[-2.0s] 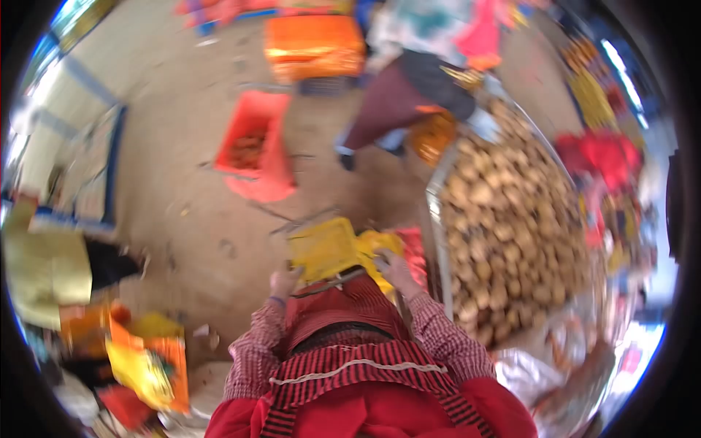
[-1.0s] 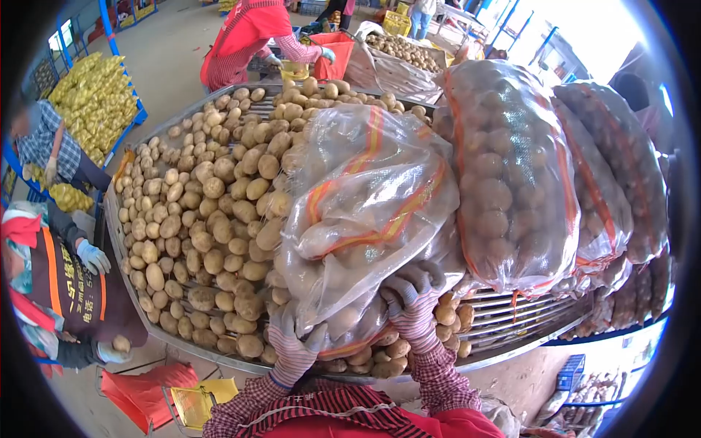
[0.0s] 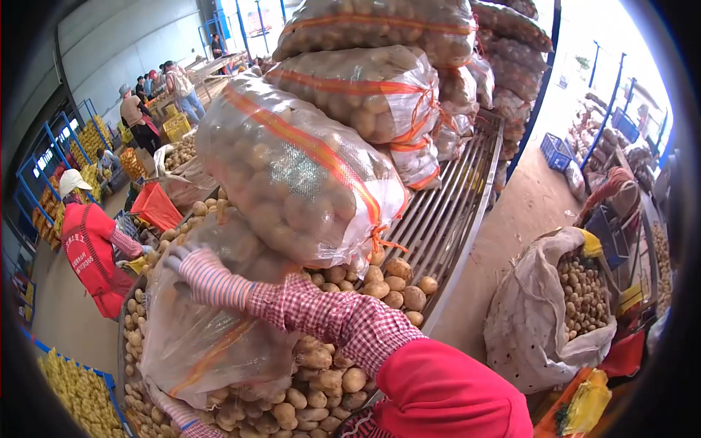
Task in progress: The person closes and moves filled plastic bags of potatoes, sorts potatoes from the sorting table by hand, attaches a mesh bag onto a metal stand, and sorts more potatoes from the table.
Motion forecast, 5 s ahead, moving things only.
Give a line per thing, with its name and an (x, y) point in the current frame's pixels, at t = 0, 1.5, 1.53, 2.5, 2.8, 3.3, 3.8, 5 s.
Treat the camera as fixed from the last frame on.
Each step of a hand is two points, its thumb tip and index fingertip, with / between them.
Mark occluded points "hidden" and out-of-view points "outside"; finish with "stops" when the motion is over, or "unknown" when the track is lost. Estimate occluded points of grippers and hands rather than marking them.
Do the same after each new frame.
clear plastic sack with orange stripes: (214, 323) (276, 357) (262, 352) (173, 338) (161, 356) (150, 336) (141, 343) (170, 348)
left hand: (148, 375)/(151, 370) (249, 363)/(235, 344) (248, 367)/(236, 347) (150, 385)/(147, 375) (143, 398)/(140, 389) (114, 351)/(99, 338) (115, 331)/(109, 325) (268, 408)/(248, 399)
right hand: (184, 288)/(173, 268) (306, 370)/(298, 337) (311, 364)/(308, 326) (193, 292)/(186, 276) (195, 276)/(186, 251) (146, 225)/(148, 219) (61, 273)/(56, 258) (224, 350)/(204, 338)

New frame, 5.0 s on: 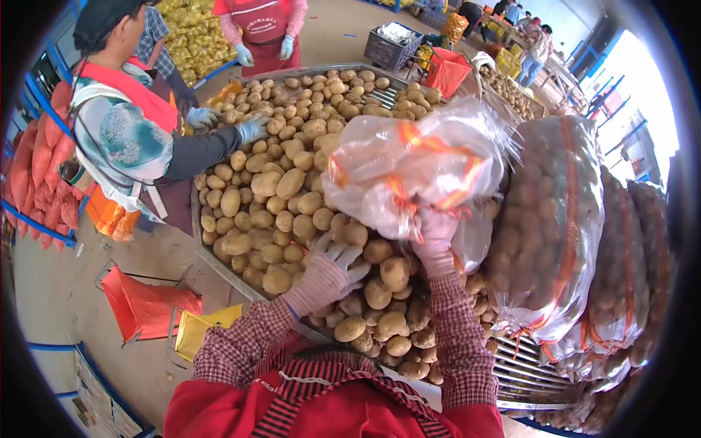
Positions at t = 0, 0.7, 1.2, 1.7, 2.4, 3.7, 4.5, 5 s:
clear plastic sack with orange stripes: (416, 173) (589, 185) outside outside (520, 389) (494, 381) stops
smooth oval potato: hidden hidden (355, 329) (357, 332) (349, 323) (335, 315) (317, 333) (256, 354)
large oblong potato: hidden (368, 288) (368, 288) (368, 288) (368, 288) (368, 288) (384, 280) (282, 304)
left hand: (359, 285)/(365, 263) (327, 288)/(316, 260) (352, 344)/(359, 336) (346, 345)/(359, 337) (341, 337)/(350, 328) (329, 317)/(338, 294) (316, 313)/(336, 303) (234, 336)/(265, 322)
right hand: (405, 220)/(412, 196) (524, 204)/(521, 185) outside/(490, 429) outside (506, 386)/(506, 383) (389, 318)/(392, 301) (381, 310)/(382, 269) (281, 302)/(275, 300)

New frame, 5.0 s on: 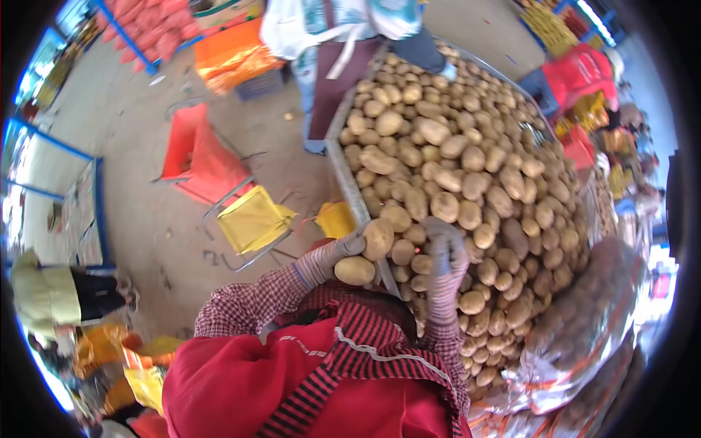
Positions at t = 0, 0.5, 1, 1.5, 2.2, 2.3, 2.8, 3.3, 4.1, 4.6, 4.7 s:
smooth oval potato: (355, 270) (257, 222) hidden hidden hidden hidden hidden hidden hidden hidden hidden
large oblong potato: (378, 238) (257, 214) hidden hidden hidden hidden hidden hidden hidden hidden hidden
round pale potato: hidden hidden (435, 224) (442, 254) (411, 229) (401, 222) (394, 235) (395, 235) (282, 216) hidden hidden
oblong tan potato: hidden hidden hidden (451, 180) (451, 180) (451, 180) (449, 182) (422, 202) (422, 183) (416, 183) (410, 190)
left hand: (356, 238)/(382, 245) (235, 215)/(248, 217) (394, 235)/(398, 204) (442, 229)/(442, 228) (419, 223)/(417, 211) (412, 211)/(411, 199) (405, 193)/(418, 199) (413, 186)/(427, 195) (281, 190)/(281, 184) (279, 187)/(277, 178) (299, 175)/(298, 167)
right hand: (436, 236)/(430, 231) (437, 234)/(442, 195) (425, 243)/(453, 208) (416, 264)/(457, 243) (414, 246)/(436, 219) (435, 217)/(450, 194) (449, 189)/(454, 161) (438, 191)/(423, 181) (436, 170)/(427, 163) (432, 181)/(422, 166) (422, 176)/(414, 166)

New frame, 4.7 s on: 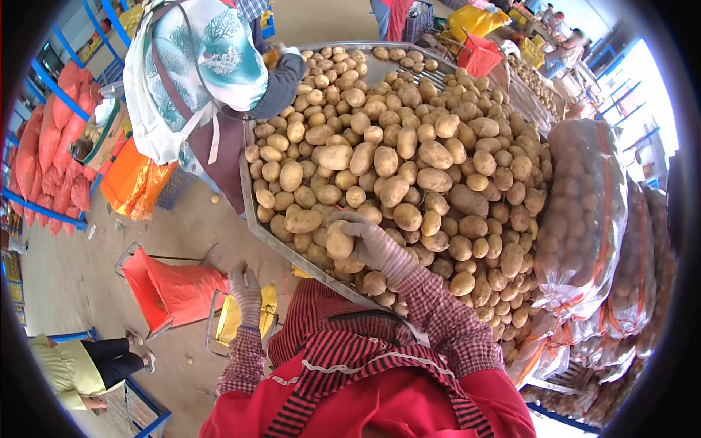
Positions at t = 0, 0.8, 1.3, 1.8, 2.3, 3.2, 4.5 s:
large oval potato: hidden (341, 155) (353, 219) (298, 299) hidden hidden hidden
oblong speckled potato: hidden (378, 131) (399, 179) hidden hidden hidden hidden
left hand: (249, 269)/(244, 262) (349, 167)/(345, 144) (335, 196)/(352, 192) (283, 285)/(284, 277) (285, 211)/(281, 197) (311, 207)/(297, 179) (298, 195)/(303, 188)
right hand: (343, 220)/(333, 210) (376, 145)/(381, 123) (409, 157)/(389, 158) (434, 182)/(437, 176) (352, 228)/(352, 220) (304, 181)/(300, 163) (350, 149)/(347, 122)

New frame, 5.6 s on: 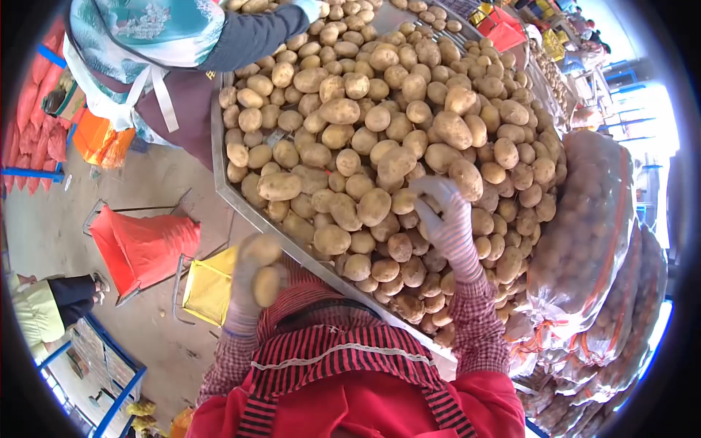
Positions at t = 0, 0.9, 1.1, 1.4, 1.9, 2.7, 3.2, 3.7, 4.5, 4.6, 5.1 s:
large brown potato: hidden (331, 105) (336, 116) (329, 220) hidden hidden hidden hidden hidden hidden hidden
yellowish potato: hidden hidden (374, 143) (367, 244) hidden hidden hidden hidden hidden hidden hidden
round yellow potato: hidden hidden hidden hidden hidden hidden hidden hidden (480, 118) (475, 121) (359, 132)
left hand: (254, 257)/(264, 239) (235, 222)/(229, 210) (283, 211)/(272, 186) (332, 220)/(325, 187) (272, 296)/(298, 268) (279, 236)/(252, 201) (293, 159)/(304, 138) (282, 145)/(278, 122) (481, 154)/(491, 133) (472, 156)/(481, 134) (366, 125)/(360, 108)
right hand: (415, 202)/(410, 184) (345, 121)/(339, 99) (346, 130)/(343, 98) (351, 205)/(341, 200) (293, 310)/(280, 284) (356, 133)/(348, 104) (347, 193)/(343, 178) (344, 190)/(342, 173) (415, 397)/(416, 393) (431, 372)/(430, 366) (438, 152)/(457, 126)

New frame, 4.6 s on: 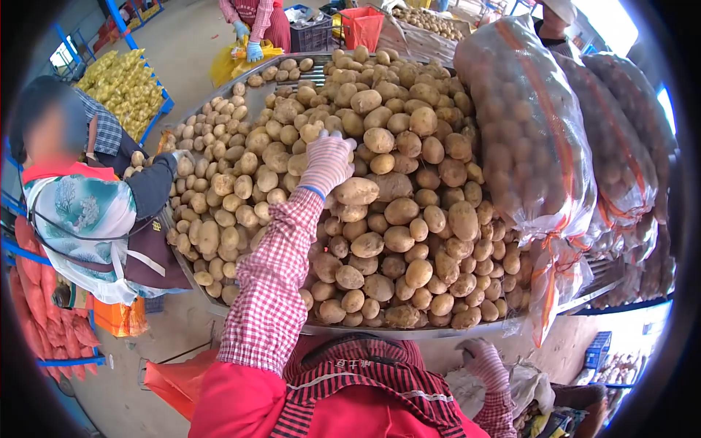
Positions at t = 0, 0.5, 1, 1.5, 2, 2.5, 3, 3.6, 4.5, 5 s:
round yellow potato: (332, 140) (254, 220) (255, 296) (266, 293) (247, 376) hidden hidden hidden hidden hidden
large blemished potato: hidden hidden hidden (311, 218) (299, 251) (297, 329) (345, 318) (302, 266) hidden hidden
left hand: (351, 168)/(347, 144) (254, 212)/(244, 203) (257, 294)/(249, 278) (272, 287)/(261, 271) (243, 373)/(236, 367) (308, 342)/(273, 317) (356, 330)/(336, 303) (313, 277)/(295, 243) (319, 189)/(320, 164) (265, 205)/(266, 190)
right hand: (466, 356)/(462, 351) (317, 189)/(317, 158) (281, 176)/(277, 158) (323, 228)/(305, 201) (316, 236)/(302, 233) (308, 334)/(296, 308) (350, 334)/(340, 297) (325, 280)/(323, 254) (342, 196)/(343, 169) (318, 143)/(319, 119)

